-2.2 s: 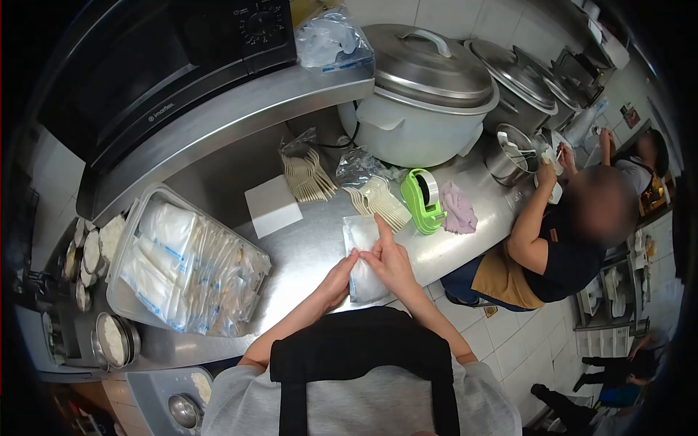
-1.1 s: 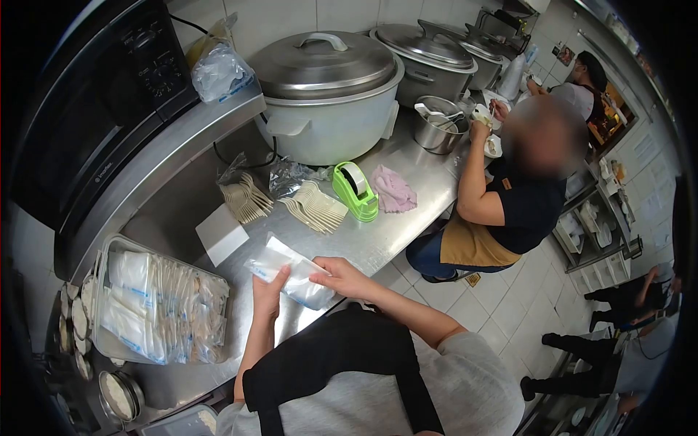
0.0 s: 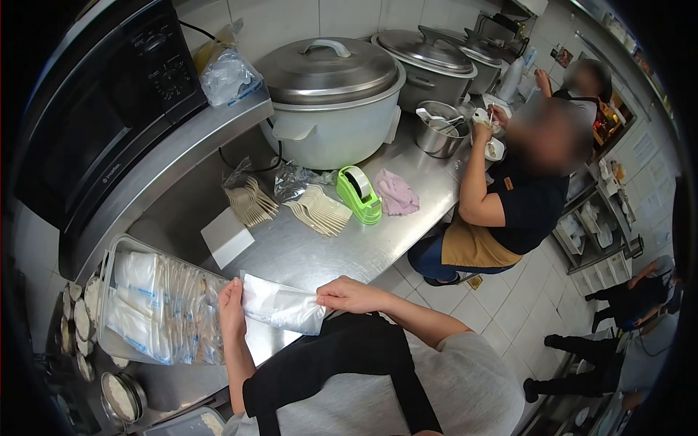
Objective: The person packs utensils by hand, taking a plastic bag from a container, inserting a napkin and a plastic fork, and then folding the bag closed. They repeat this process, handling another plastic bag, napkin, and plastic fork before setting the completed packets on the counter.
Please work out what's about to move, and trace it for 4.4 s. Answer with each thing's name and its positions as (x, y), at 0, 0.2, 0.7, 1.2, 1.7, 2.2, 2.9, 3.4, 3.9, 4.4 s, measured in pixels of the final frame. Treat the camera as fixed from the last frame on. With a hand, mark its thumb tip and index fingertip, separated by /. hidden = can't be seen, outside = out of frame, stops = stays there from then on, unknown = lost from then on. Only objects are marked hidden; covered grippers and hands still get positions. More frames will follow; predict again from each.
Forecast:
wrapped cutlery packet with napkin: (282, 304) (288, 303) (281, 304) (279, 305) (234, 251) (131, 290) (142, 289) (138, 279) stops
left hand: (235, 277)/(246, 284) (244, 271)/(254, 282) (241, 266)/(251, 278) (238, 268)/(249, 278) (192, 298)/(205, 295) (153, 358)/(158, 349) (132, 289)/(122, 286) (127, 290)/(111, 283) (218, 282)/(215, 269) (249, 277)/(247, 264)
right hand: (317, 298)/(326, 304) (322, 297)/(331, 303) (314, 302)/(328, 311) (313, 305)/(328, 314) (270, 265)/(283, 280) (138, 274)/(155, 286) (133, 287)/(122, 277) (221, 260)/(208, 252) (397, 200)/(399, 193) (320, 138)/(318, 135)

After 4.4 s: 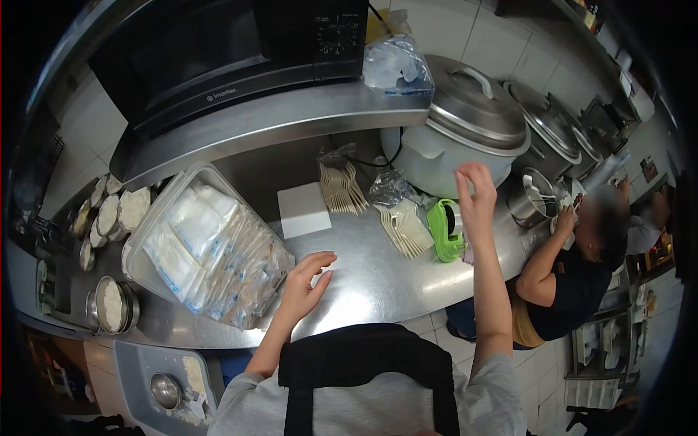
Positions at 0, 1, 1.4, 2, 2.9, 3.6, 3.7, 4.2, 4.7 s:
pack of clear plastic bags: (395, 65) (403, 83) (360, 151) (412, 45) (392, 60) stops
clear plastic bag with blue print: hidden hidden (408, 207) (447, 271) (401, 245) (380, 235) (388, 230) (391, 243) (402, 203)
left hand: (331, 270)/(335, 256) (378, 242)/(384, 218) (380, 186)/(391, 174) (389, 29)/(400, 38) (403, 227)/(404, 228) (342, 211)/(343, 204) (325, 207)/(317, 197) (384, 238)/(384, 203) (370, 188)/(387, 178)
right hand: (461, 173)/(460, 170) (437, 123)/(441, 123) (430, 235)/(434, 232) (499, 257)/(497, 254) (438, 260)/(433, 253) (424, 255)/(424, 259) (428, 251)/(430, 256) (408, 252)/(420, 257) (438, 215)/(439, 203)

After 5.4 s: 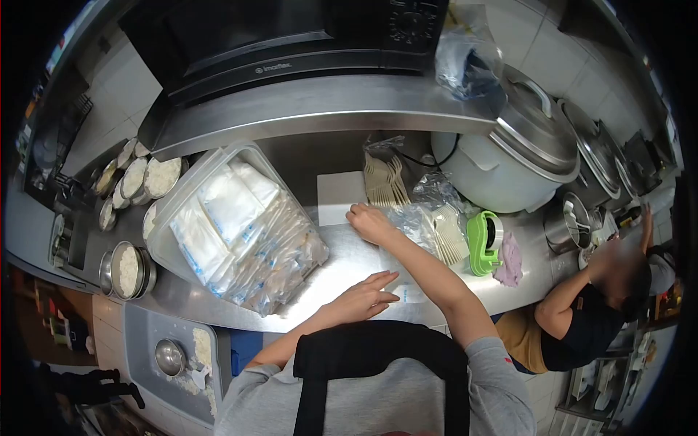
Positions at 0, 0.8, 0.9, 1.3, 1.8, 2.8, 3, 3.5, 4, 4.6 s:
white paper napkin: (341, 197) (340, 194) (340, 195) (363, 186) (426, 254) (388, 231) (389, 230) (390, 241) (416, 282) (466, 271)
left hand: (385, 304)/(397, 296) (372, 288)/(381, 279) (373, 287)/(382, 279) (371, 259)/(366, 236) (403, 245)/(411, 243) (373, 233)/(392, 224) (373, 233)/(392, 224) (375, 228)/(394, 225) (414, 260)/(422, 260) (414, 287)/(424, 278)
right hand: (357, 217)/(355, 214) (353, 205)/(352, 205) (353, 204)/(352, 204) (376, 188)/(374, 189) (457, 246)/(448, 236) (390, 262)/(396, 231) (390, 263)/(397, 233) (394, 265)/(407, 235) (431, 242)/(414, 246) (468, 278)/(476, 263)

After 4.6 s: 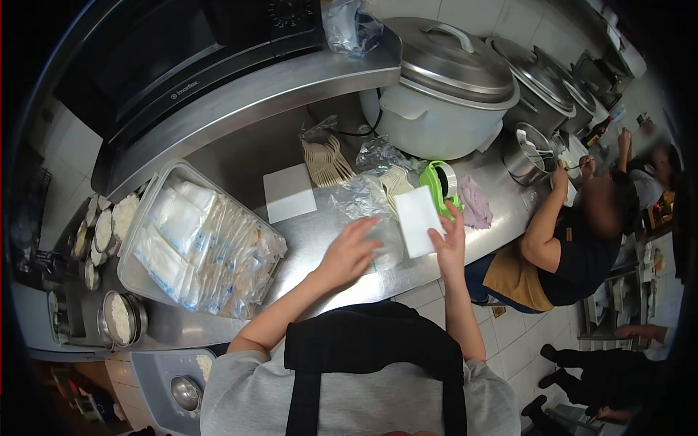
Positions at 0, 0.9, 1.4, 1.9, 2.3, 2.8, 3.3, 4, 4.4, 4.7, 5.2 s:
clear plastic bag with blue print: (365, 213) (383, 216) (354, 229) (359, 241) (358, 236) (371, 242) (370, 248) (365, 240) stops
white paper napkin: (419, 221) (381, 223) (348, 232) (338, 241) (338, 242) (346, 243) (346, 244) (341, 239) stops
cream plastic fork: hidden hidden hidden hidden hidden hidden (424, 228) (315, 252) (312, 262) (312, 258) (320, 242)
cream plastic spoon: hidden hidden hidden hidden hidden hidden hidden hidden hidden (341, 170) (344, 212)
left hand: (373, 252)/(379, 240) (410, 267)/(434, 250) (384, 275)/(405, 253) (331, 222)/(336, 206) (352, 239)/(348, 213) (363, 251)/(351, 214) (364, 254)/(356, 217) (302, 230)/(308, 219) (293, 240)/(300, 228) (293, 236)/(302, 225) (304, 212)/(321, 203)
right hand: (425, 228)/(430, 211) (395, 236)/(395, 223) (360, 231)/(355, 223) (343, 230)/(340, 229) (384, 252)/(381, 240) (397, 215)/(400, 216) (436, 238)/(439, 240) (351, 247)/(351, 250) (341, 175)/(344, 175) (341, 173)/(348, 174) (356, 233)/(360, 238)

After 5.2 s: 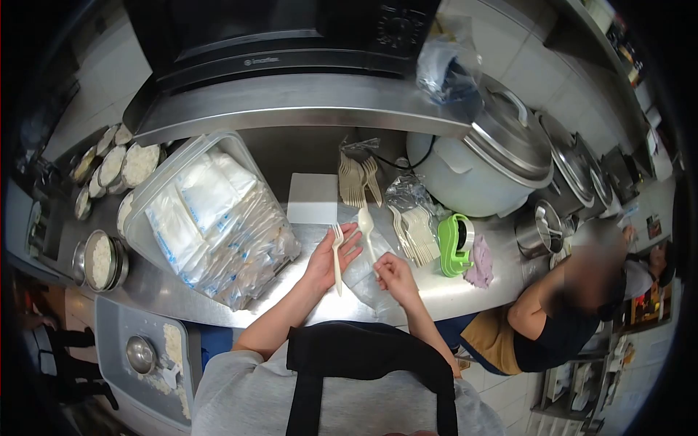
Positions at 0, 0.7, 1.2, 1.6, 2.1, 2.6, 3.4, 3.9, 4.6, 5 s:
clear plastic bag with blue print: (369, 272) (369, 272) (369, 272) (369, 272) (372, 274) (388, 257) (394, 225) (413, 238) (387, 278) (381, 286)
white paper napkin: (354, 260) (354, 260) (354, 260) (354, 260) (354, 260) (372, 255) (375, 232) (390, 247) (370, 270) (367, 280)
cream plastic fork: (337, 258) (351, 253) (360, 264) (422, 317) (384, 289) hidden hidden hidden hidden hidden
cream plastic spoon: (369, 238) (354, 250) (360, 263) (422, 315) (385, 288) hidden hidden hidden hidden hidden
left hand: (332, 225)/(349, 222) (348, 213)/(352, 205) (344, 215)/(352, 226) (383, 234)/(387, 229) (396, 254)/(396, 252) (403, 232)/(395, 231) (380, 201)/(372, 203) (392, 218)/(386, 219) (344, 275)/(347, 270) (339, 293)/(343, 290)
right hand: (375, 261)/(376, 266) (365, 281)/(367, 260) (373, 281)/(366, 274) (435, 334)/(428, 337) (395, 293)/(391, 292) (415, 279)/(412, 277) (443, 251)/(446, 249) (462, 227)/(467, 216) (434, 298)/(436, 295) (376, 309)/(381, 296)

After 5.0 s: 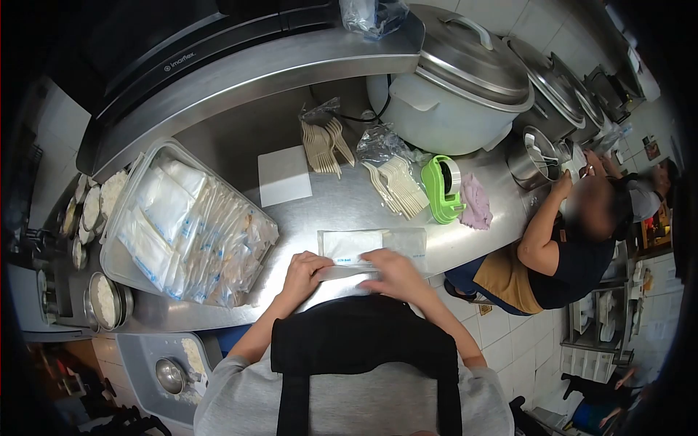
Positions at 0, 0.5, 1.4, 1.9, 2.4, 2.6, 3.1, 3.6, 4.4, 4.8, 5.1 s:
clear plastic bag with blue print: (371, 249) (365, 244) (371, 244) (379, 244) (385, 267) (407, 270) (384, 222) (357, 226) (355, 235) (388, 231) (414, 251)
white paper napkin: (352, 246) (350, 244) (352, 245) (354, 237) (345, 264) (345, 272) (362, 243) (359, 214) (349, 221) (364, 214) (379, 227)
cream plastic fork: hidden hidden hidden hidden hidden (359, 280) (375, 249) hidden hidden hidden hidden
cream plastic spoon: hidden hidden hidden hidden hidden (359, 280) (376, 248) hidden hidden hidden hidden
left hand: (327, 266)/(331, 262) (323, 263)/(325, 259) (325, 241)/(317, 221) (354, 246)/(368, 226) (347, 256)/(340, 259) (345, 264)/(343, 267) (358, 235)/(369, 234) (353, 253)/(351, 248) (358, 239)/(364, 235) (361, 235)/(368, 240) (377, 244)/(381, 246)
right hand: (365, 277)/(368, 261) (419, 247)/(419, 250) (417, 235)/(421, 241) (426, 230)/(427, 231) (397, 240)/(402, 238) (437, 215)/(438, 214) (393, 199)/(386, 198) (372, 253)/(374, 250) (373, 239)/(373, 245) (389, 237)/(390, 240) (397, 248)/(402, 241)

